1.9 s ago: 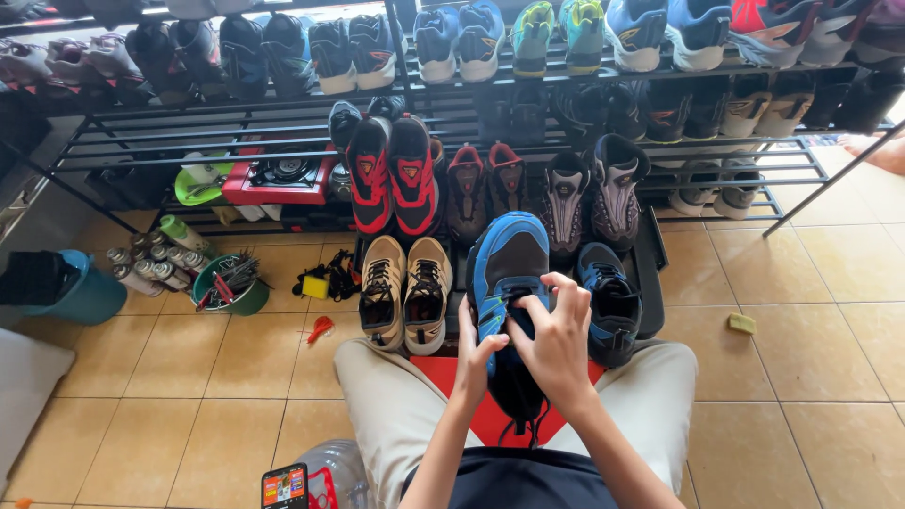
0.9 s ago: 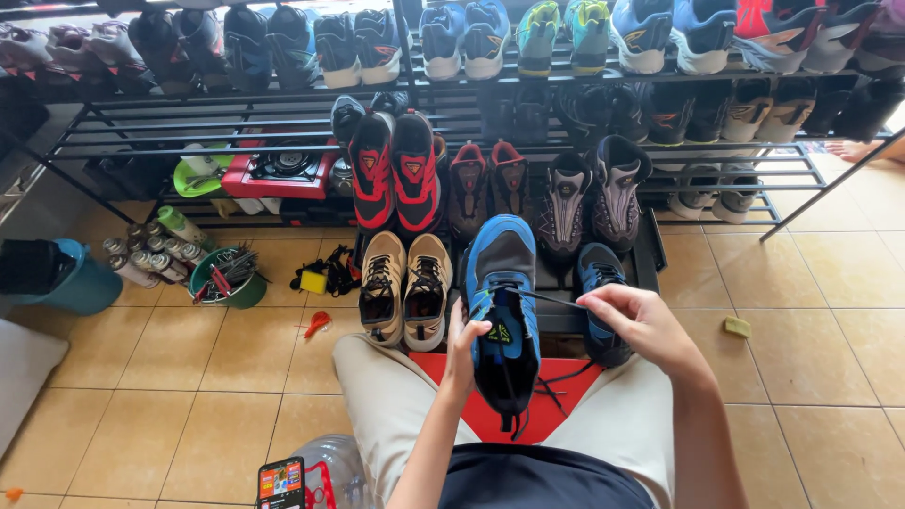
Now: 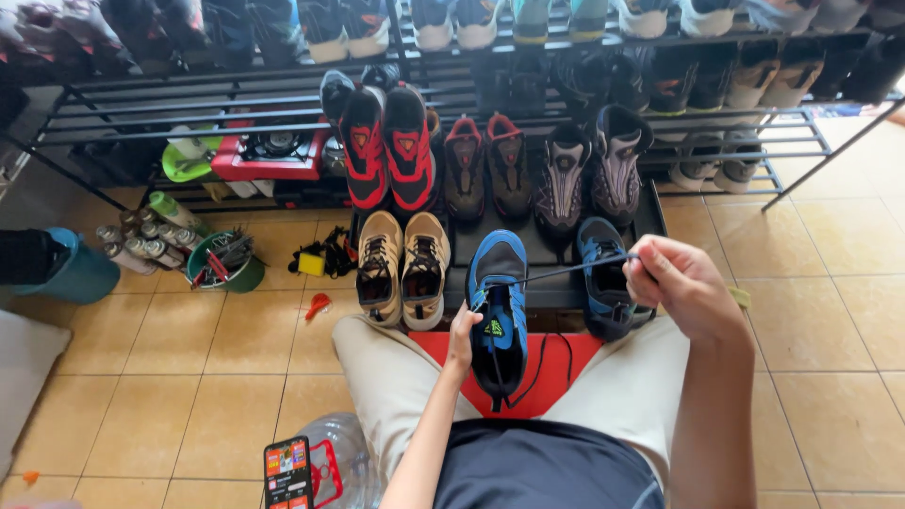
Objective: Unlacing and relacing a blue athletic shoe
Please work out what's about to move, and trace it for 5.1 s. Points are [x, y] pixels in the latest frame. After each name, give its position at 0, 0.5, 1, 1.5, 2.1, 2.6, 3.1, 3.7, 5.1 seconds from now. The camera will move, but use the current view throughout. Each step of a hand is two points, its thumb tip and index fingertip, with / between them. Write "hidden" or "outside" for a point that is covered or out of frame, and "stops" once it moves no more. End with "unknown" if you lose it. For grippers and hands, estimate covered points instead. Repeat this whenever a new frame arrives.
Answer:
blue and black athletic shoe: [498, 311] [493, 327] [500, 329] [493, 329] [492, 328] [492, 328] [492, 328] [496, 332] [518, 284]
black shoelace: [566, 270] [568, 258] [564, 264] [565, 253] [553, 237] [532, 220] [492, 278] [505, 286] [534, 248]
left hand: [482, 314]/[477, 285] [470, 320]/[470, 295] [492, 304]/[491, 289] [518, 324]/[507, 309] [551, 256]/[547, 257] [490, 156]/[497, 171] [472, 202]/[466, 207] [499, 282]/[495, 269] [513, 311]/[460, 254]
right hand: [646, 246]/[630, 274] [645, 233]/[629, 246] [631, 239]/[610, 259] [604, 238]/[582, 255] [567, 229]/[557, 253] [566, 272]/[558, 282] [523, 287]/[508, 286] [491, 297]/[507, 297] [537, 286]/[526, 274]

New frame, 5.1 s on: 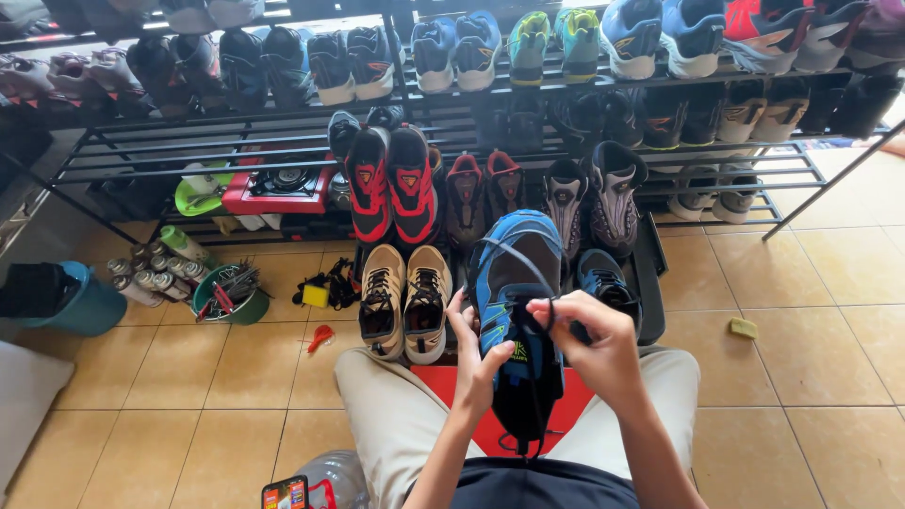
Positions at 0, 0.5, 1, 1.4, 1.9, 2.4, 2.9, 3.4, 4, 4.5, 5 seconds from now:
blue and black athletic shoe: [518, 318] [518, 319] [519, 321] [515, 316] [503, 309] [506, 314] [493, 305] [502, 311] [504, 310] [518, 322] [503, 312]
black shoelace: [532, 283] [525, 274] [523, 275] [521, 267] [516, 308] [512, 327] [495, 311] [509, 319] [508, 312] [520, 310] [513, 303]
left hand: [514, 344]/[461, 287] [503, 344]/[466, 291] [506, 347]/[464, 292] [513, 348]/[457, 294] [515, 353]/[445, 293] [501, 352]/[450, 291] [485, 321]/[439, 286] [508, 336]/[446, 291] [494, 329]/[446, 287] [512, 340]/[468, 290] [485, 320]/[447, 283]
right hand: [536, 320]/[525, 309] [554, 306]/[561, 286] [547, 312]/[558, 293] [557, 305]/[559, 296] [550, 326]/[540, 313] [549, 333]/[537, 326] [526, 370]/[518, 353] [539, 313]/[541, 316] [550, 355]/[539, 345] [548, 315]/[544, 306] [563, 316]/[551, 333]

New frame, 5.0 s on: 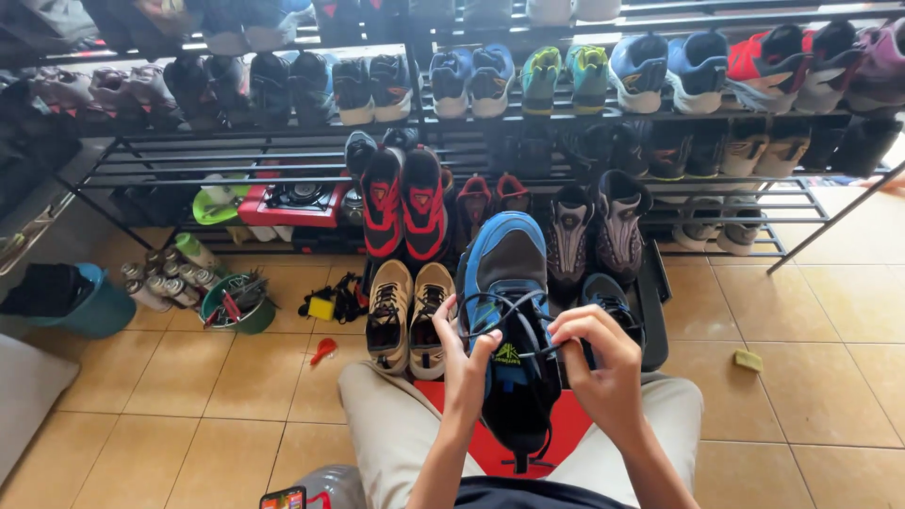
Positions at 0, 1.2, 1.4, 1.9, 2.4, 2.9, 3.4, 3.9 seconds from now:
blue and black athletic shoe: [511, 325] [513, 318] [510, 311] [487, 305] [494, 309] [489, 309] stops
black shoelace: [520, 317] [522, 315] [521, 317] [515, 347] [519, 326] [511, 327] [519, 369] [517, 383]
left hand: [492, 333]/[456, 297] [507, 335]/[460, 294] [498, 326]/[458, 294] [475, 325]/[434, 295] [498, 338]/[443, 306] [478, 327]/[440, 297] [476, 327]/[438, 296] [471, 322]/[436, 295]
right hand: [568, 331]/[556, 347] [548, 325]/[551, 322] [546, 348]/[543, 346] [532, 423]/[536, 377] [535, 340]/[537, 331] [521, 360]/[529, 370] [532, 428]/[544, 436] [532, 492]/[552, 494]

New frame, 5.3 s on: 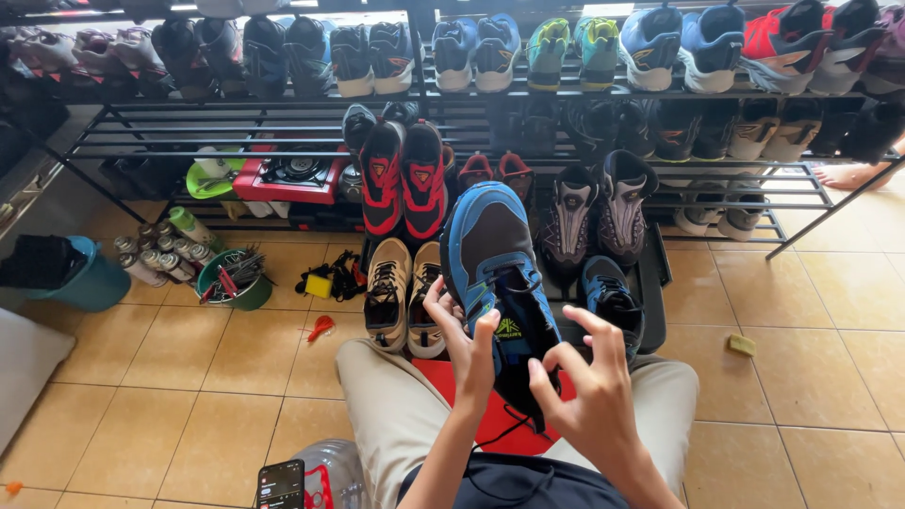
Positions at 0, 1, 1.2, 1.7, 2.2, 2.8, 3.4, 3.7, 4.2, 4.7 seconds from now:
blue and black athletic shoe: [499, 290] [517, 306] [519, 316] [528, 329] [514, 315] [509, 318] [505, 314] [500, 312] [501, 309] [501, 304]
black shoelace: [515, 320] [532, 306] [538, 317] [553, 325] [539, 300] [534, 311] [532, 304] stops
left hand: [490, 314]/[449, 278] [506, 331]/[463, 276] [505, 336]/[466, 280] [507, 341]/[483, 288] [495, 323]/[462, 281] [498, 334]/[456, 287] [489, 333]/[447, 283] [490, 333]/[438, 283] [503, 333]/[441, 287] [505, 331]/[441, 288]
right hand: [536, 364]/[548, 373] [567, 326]/[547, 308] [563, 340]/[549, 325] [573, 329]/[576, 330] [566, 309]/[552, 290] [548, 319]/[548, 328] [549, 315]/[554, 313] [559, 319]/[556, 315] [541, 326]/[537, 308] [539, 321]/[536, 308]

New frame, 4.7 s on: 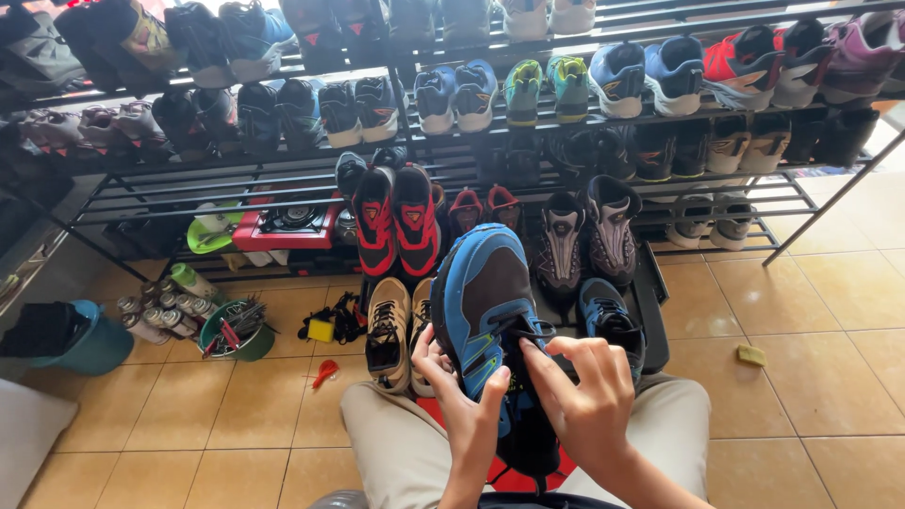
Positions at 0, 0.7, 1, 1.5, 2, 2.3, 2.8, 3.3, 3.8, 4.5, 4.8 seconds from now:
blue and black athletic shoe: [495, 339] [486, 329] [486, 333] [510, 334] [521, 339] [521, 348] [524, 341] [522, 345] [519, 369] [515, 381] [514, 379]
black shoelace: [529, 335] [509, 348] [498, 333] [513, 335] [517, 339] [517, 343] [512, 351] [521, 397] [525, 410] [530, 414] [543, 435]
left hand: [500, 366]/[435, 327] [480, 349]/[428, 314] [477, 358]/[424, 316] [491, 358]/[454, 301] [521, 360]/[508, 360] [516, 357]/[508, 358] [500, 372]/[512, 393] [513, 471]/[514, 495] [524, 460]/[521, 484] [543, 477]/[537, 498] [535, 446]/[508, 473]
right hand: [532, 354]/[528, 341] [529, 389]/[518, 385] [552, 379]/[538, 370] [522, 398]/[543, 301] [523, 362]/[549, 318] [518, 373]/[546, 335] [534, 361]/[550, 336] [535, 345]/[545, 334] [529, 353]/[530, 359] [514, 363]/[532, 381] [518, 380]/[528, 383]

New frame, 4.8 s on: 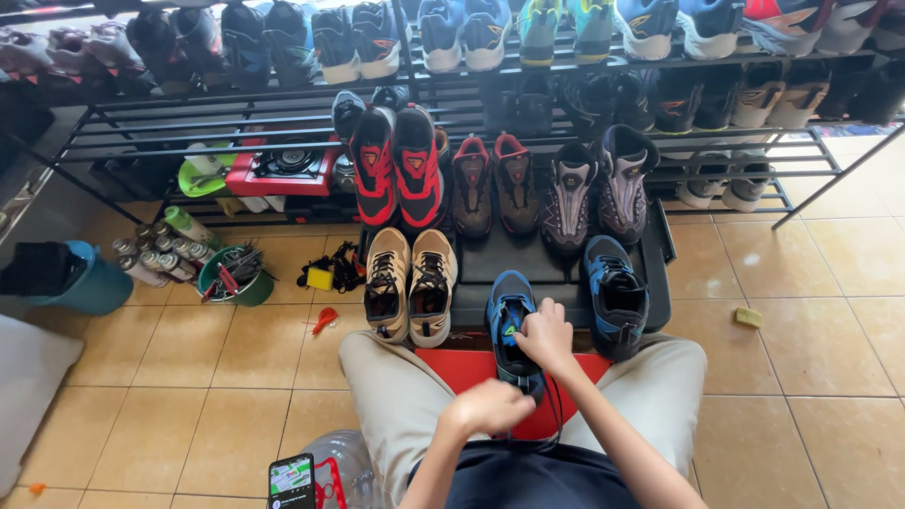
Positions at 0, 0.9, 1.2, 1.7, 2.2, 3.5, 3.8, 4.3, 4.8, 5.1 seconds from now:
blue and black athletic shoe: [513, 334] [516, 337] [515, 338] [516, 338] [516, 338] [516, 338] [519, 341] [515, 334] [518, 294] [510, 292]
black shoelace: [540, 389] [513, 334] [511, 311] [505, 309] [554, 281] [531, 237] [538, 290] [516, 309] [523, 284] [515, 283]
left hand: [532, 399]/[504, 423] [524, 321]/[526, 323] [497, 296]/[509, 309] [452, 296]/[459, 310] [470, 312]/[462, 310] [500, 203]/[502, 196] [535, 287]/[546, 260] [515, 319]/[497, 322] [514, 324]/[482, 276] [505, 318]/[470, 280]
right hand: [517, 335]/[527, 337] [507, 356]/[515, 368] [516, 327]/[527, 324] [559, 294]/[552, 310] [610, 250]/[602, 269] [586, 278]/[583, 282] [517, 322]/[540, 321] [536, 324]/[530, 315] [546, 275]/[546, 279] [590, 270]/[580, 281]

